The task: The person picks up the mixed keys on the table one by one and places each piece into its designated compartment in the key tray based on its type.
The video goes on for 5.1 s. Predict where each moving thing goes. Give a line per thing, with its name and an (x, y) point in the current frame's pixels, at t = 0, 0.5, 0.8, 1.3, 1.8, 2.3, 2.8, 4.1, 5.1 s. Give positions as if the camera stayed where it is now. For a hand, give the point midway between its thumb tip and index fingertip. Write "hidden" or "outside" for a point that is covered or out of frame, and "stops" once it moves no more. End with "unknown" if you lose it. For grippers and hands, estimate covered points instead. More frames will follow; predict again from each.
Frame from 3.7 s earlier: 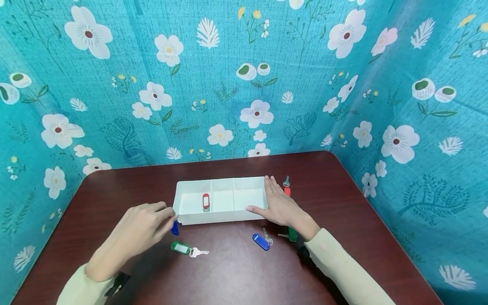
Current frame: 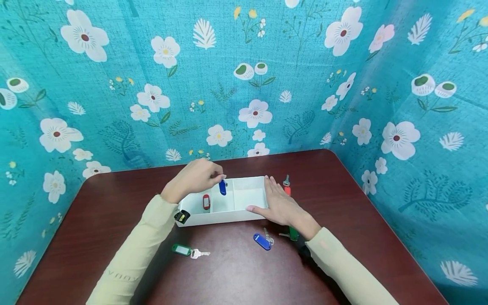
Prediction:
key with blue tag: (223, 186) (228, 186) (228, 186) (229, 189) (227, 191) (229, 193) (229, 194) (230, 202) (229, 202)
left hand: (227, 179) (232, 180) (232, 181) (232, 182) (230, 184) (233, 187) (233, 187) (229, 191) (226, 191)

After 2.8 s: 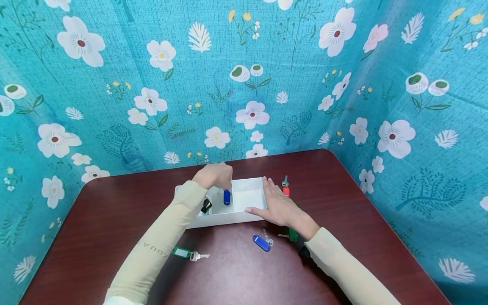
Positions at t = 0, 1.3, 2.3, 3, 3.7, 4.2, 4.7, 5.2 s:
left hand: (231, 189) (227, 192) (224, 192) (221, 201) (214, 212) (205, 224) (201, 233) (197, 247)

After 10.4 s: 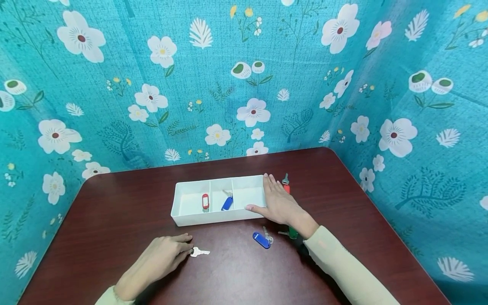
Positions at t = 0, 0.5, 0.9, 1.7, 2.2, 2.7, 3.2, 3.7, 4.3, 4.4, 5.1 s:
key with green tag: (195, 252) (196, 252) (197, 253) (195, 248) (197, 244) (201, 240) (205, 236) (209, 230) (215, 219) (216, 217) (223, 202)
left hand: (194, 250) (194, 252) (192, 254) (197, 244) (199, 240) (203, 233) (206, 229) (211, 225) (216, 213) (217, 211) (224, 195)

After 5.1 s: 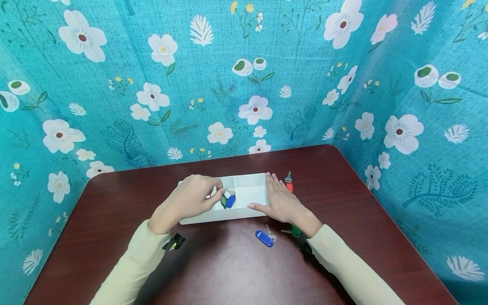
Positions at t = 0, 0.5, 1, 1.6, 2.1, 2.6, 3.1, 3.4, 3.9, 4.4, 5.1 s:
key with green tag: (224, 201) (232, 193) (241, 186) (246, 181) (247, 181) (252, 181) (257, 184) (256, 186) (258, 186) stops
left hand: (225, 193) (234, 186) (243, 179) (248, 174) (249, 174) (253, 175) (258, 177) (258, 178) (261, 178) (266, 180) (266, 180)

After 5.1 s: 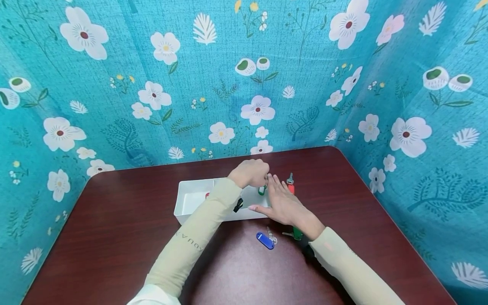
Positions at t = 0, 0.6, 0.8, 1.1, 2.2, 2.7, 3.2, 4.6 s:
left hand: (268, 182) (268, 181) (267, 182) (266, 182) (258, 187) (251, 191) (235, 195) (209, 188)

